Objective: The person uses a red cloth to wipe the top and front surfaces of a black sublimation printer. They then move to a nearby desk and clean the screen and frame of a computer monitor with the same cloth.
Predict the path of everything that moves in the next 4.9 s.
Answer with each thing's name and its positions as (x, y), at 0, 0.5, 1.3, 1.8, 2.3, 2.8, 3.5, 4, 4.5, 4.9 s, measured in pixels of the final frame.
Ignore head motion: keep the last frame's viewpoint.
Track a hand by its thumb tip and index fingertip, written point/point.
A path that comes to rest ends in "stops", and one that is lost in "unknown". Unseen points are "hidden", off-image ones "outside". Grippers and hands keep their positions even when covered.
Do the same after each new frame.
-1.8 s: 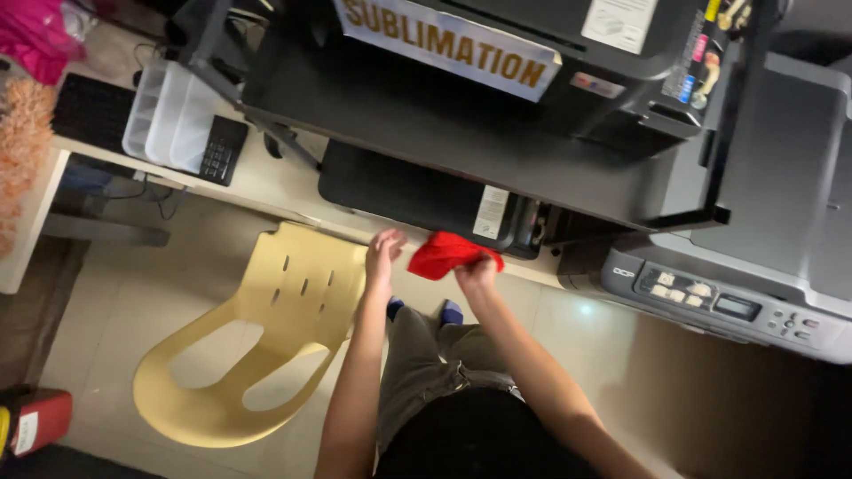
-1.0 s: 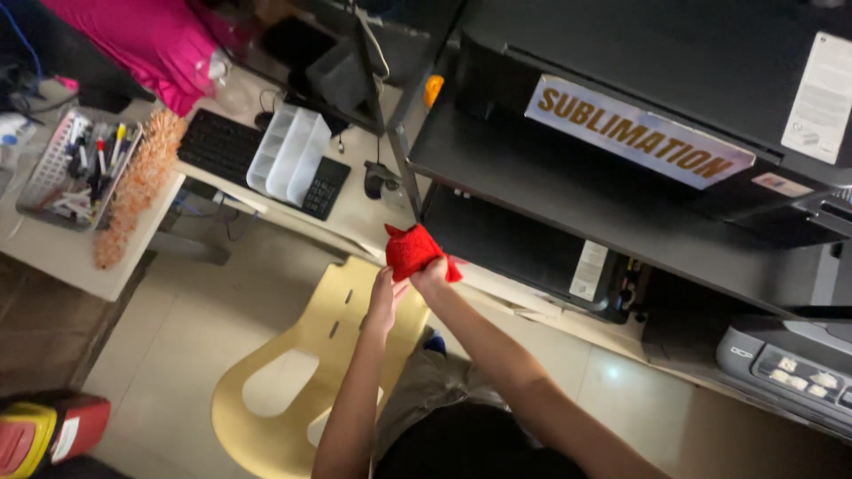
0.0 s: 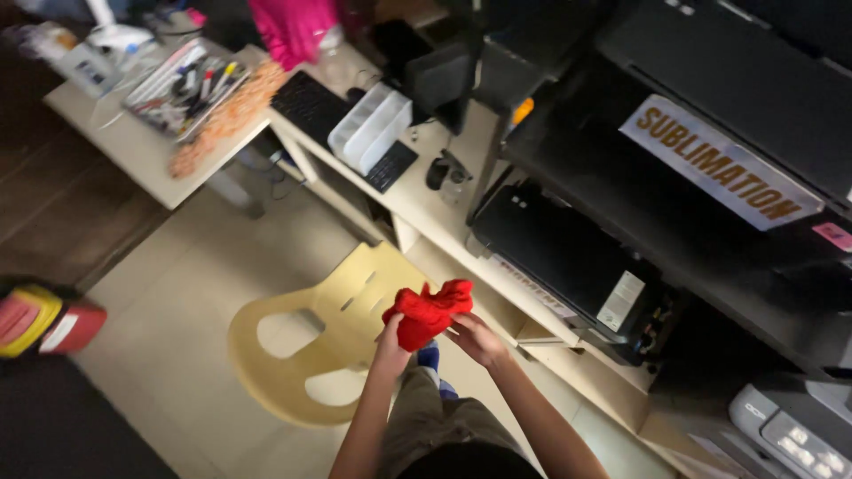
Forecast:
red cloth: (426, 313) (429, 336) (269, 337) (195, 283) (203, 208) (214, 165) (241, 210) (203, 157) (265, 27) (293, 26)
plastic basket of markers: (185, 90) (185, 90) (185, 90) (185, 90) (185, 90) (185, 90) (256, 148) (240, 147) (277, 164) (277, 164)
black monitor with round base: (213, 20) (213, 20) (213, 20) (213, 20) (213, 20) (213, 20) (213, 20) (213, 20) (213, 20) outside
left hand: (399, 314)/(412, 306) (433, 350)/(420, 332) (236, 352)/(239, 331) (153, 282)/(150, 260) (151, 212)/(166, 207) (160, 155)/(171, 154) (183, 143)/(183, 141) (166, 95)/(171, 90) (236, 7)/(254, 12) outside
right hand: (454, 317)/(446, 305) (444, 315)/(420, 315) (264, 322)/(250, 311) (218, 263)/(202, 259) (184, 192)/(186, 181) (207, 143)/(208, 157) (242, 183)/(259, 186) (212, 130)/(223, 137) outside outside

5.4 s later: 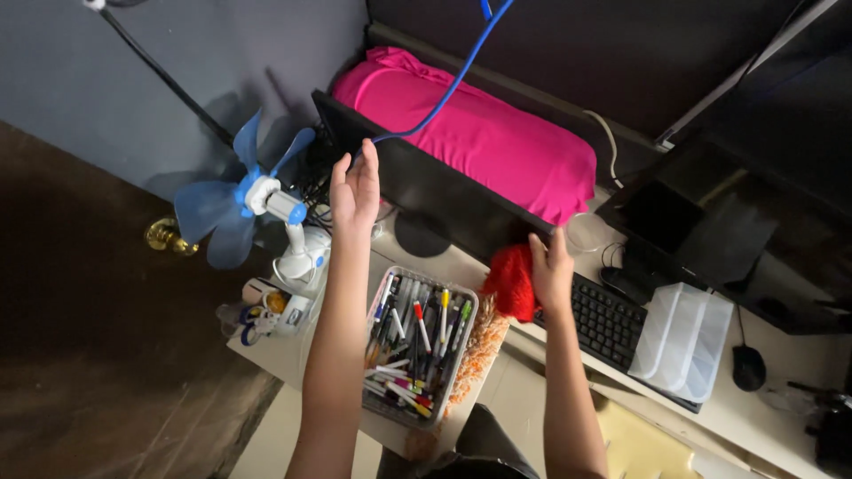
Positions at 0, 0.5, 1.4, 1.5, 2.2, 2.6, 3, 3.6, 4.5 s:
red cloth: (513, 282) (518, 290) (387, 190) (384, 194) (381, 224) (461, 212) (483, 206) (479, 245) (480, 310)
black monitor with round base: (429, 193) (440, 198) (462, 202) (463, 206) (453, 203) (434, 193) (412, 180) (386, 199) (385, 241)
blue network cable: (429, 117) (428, 102) (438, 49) (444, 34) (490, 109) stops
left hand: (346, 156)/(362, 145) (324, 144)/(344, 135) (304, 101)/(314, 96) (302, 86)/(311, 86) (364, 136)/(333, 137) (410, 157)/(365, 156) (445, 160)/(375, 152) (434, 205)/(372, 194) (396, 245)/(344, 245)
right hand: (534, 237)/(546, 231) (531, 243)/(555, 228) (374, 138)/(372, 124) (369, 138)/(367, 125) (367, 175)/(382, 124) (492, 157)/(495, 153) (478, 213)/(484, 166) (485, 270)/(484, 224) (485, 326)/(450, 273)

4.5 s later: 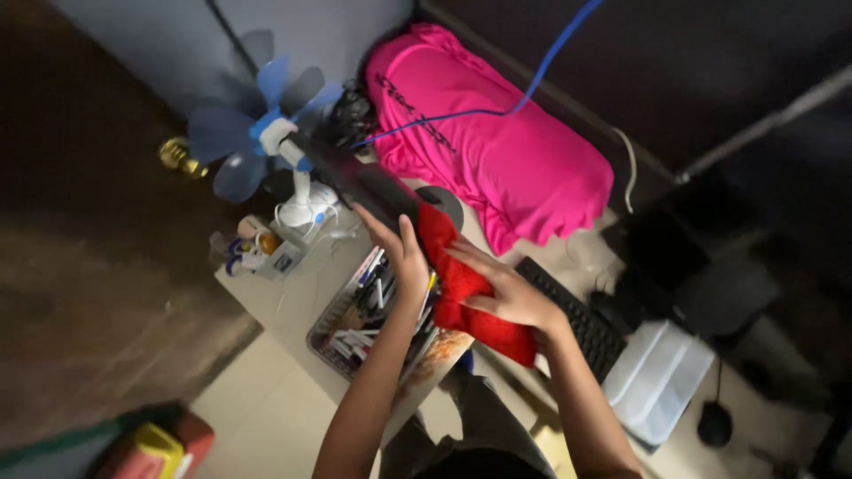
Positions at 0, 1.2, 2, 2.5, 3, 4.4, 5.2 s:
red cloth: (466, 290) (392, 187) (396, 201) (331, 142) (380, 193) (511, 243) (519, 272)
black monitor with round base: (397, 213) (450, 229) (448, 237) (433, 218) (441, 231) (446, 210) (461, 220)
left hand: (404, 214)/(356, 203) (464, 225)/(408, 196) (470, 242)/(444, 221) (456, 221)/(393, 192) (463, 241)/(458, 226) (480, 242)/(419, 170) (455, 185)/(404, 158)
right hand: (467, 307)/(447, 249) (395, 179)/(376, 144) (403, 212)/(380, 183) (327, 115)/(319, 93) (384, 210)/(369, 176) (502, 237)/(489, 199) (512, 295)/(500, 242)

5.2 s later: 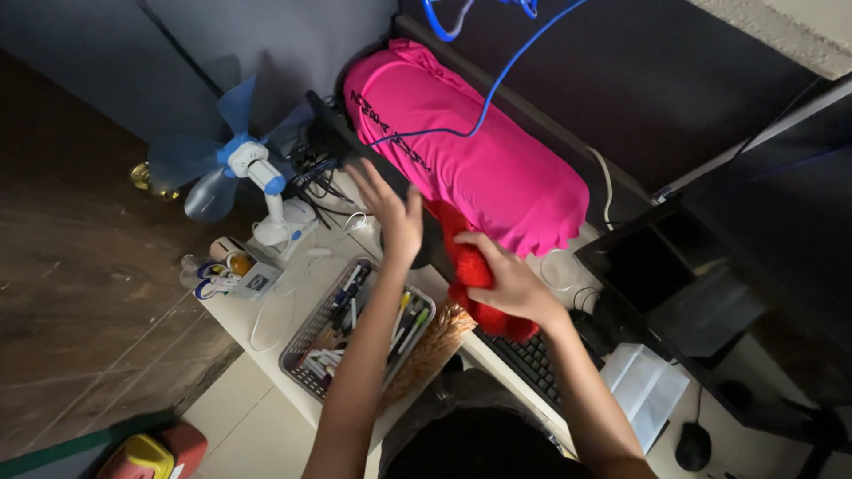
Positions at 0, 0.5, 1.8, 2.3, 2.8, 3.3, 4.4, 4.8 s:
red cloth: (474, 270) (473, 296) (503, 308) (409, 229) (353, 178) (365, 188) (378, 172) (403, 196)
black monitor with round base: (419, 220) (408, 217) (416, 245) (420, 260) (418, 252) stops
left hand: (416, 186)/(363, 159) (405, 212)/(363, 172) (393, 227)/(352, 203) (388, 234)/(356, 216) (396, 235)/(358, 220) (406, 233)/(357, 217) (400, 240)/(354, 220) (396, 240)/(352, 219)
right hand: (468, 293)/(455, 240) (495, 338)/(467, 287) (531, 321)/(506, 302) (405, 238)/(390, 208) (345, 171)/(322, 135) (364, 189)/(347, 158) (387, 202)/(382, 196) (423, 241)/(405, 226)

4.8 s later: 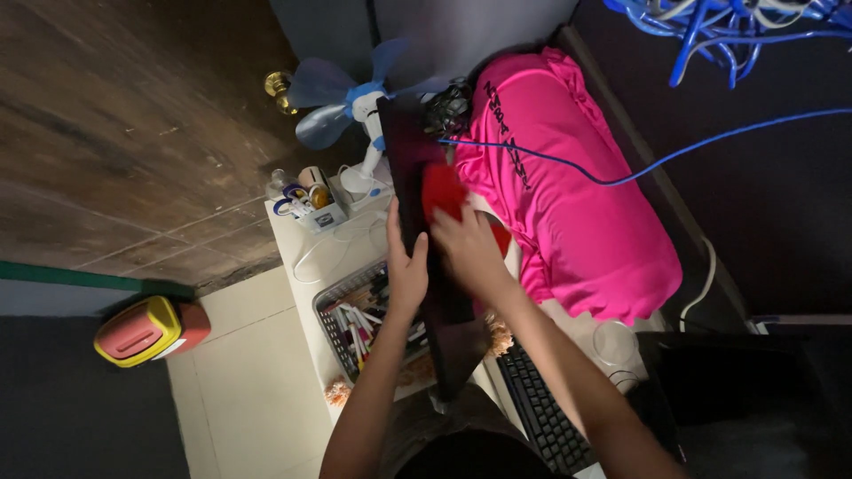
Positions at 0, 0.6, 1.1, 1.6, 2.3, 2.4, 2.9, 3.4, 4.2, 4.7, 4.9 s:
red cloth: (450, 200) (467, 255) (469, 202) (491, 299) (457, 203) (461, 202) (474, 182) (482, 203) (452, 167) (411, 140) (420, 145)
left hand: (422, 236)/(393, 199) (425, 236)/(395, 199) (427, 241)/(399, 201) (427, 240)/(399, 201) (436, 250)/(405, 208) (433, 251)/(404, 210) (434, 256)/(402, 215) (429, 253)/(396, 213) (426, 257)/(397, 217) stops
right hand: (447, 249)/(438, 228) (453, 263)/(439, 228) (435, 190)/(427, 167) (467, 319)/(460, 301) (429, 175)/(430, 156) (431, 158)/(432, 150) (447, 151)/(438, 153) (459, 161)/(465, 162) (439, 160)/(448, 145) (420, 148)/(419, 127) (435, 165)/(431, 138)

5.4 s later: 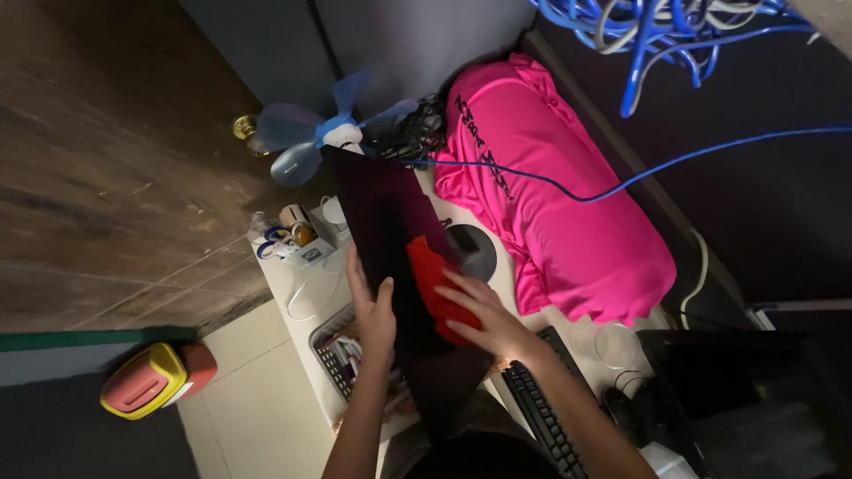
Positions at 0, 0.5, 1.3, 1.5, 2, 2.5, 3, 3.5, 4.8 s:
red cloth: (439, 290) (436, 222) (438, 205) (438, 209) (444, 246) (436, 323) (463, 342) (438, 360) (460, 364)
black monitor with round base: (406, 273) (413, 279) (411, 276) (407, 278) (400, 276) (403, 265) (404, 274) (399, 265) (393, 259)
right hand: (455, 326)/(436, 290) (421, 214)/(430, 188) (423, 177)/(423, 161) (428, 181)/(420, 177) (443, 268)/(440, 235) (450, 345)/(437, 311) (468, 332)/(463, 326) (440, 377)/(450, 348) (474, 356)/(471, 341)

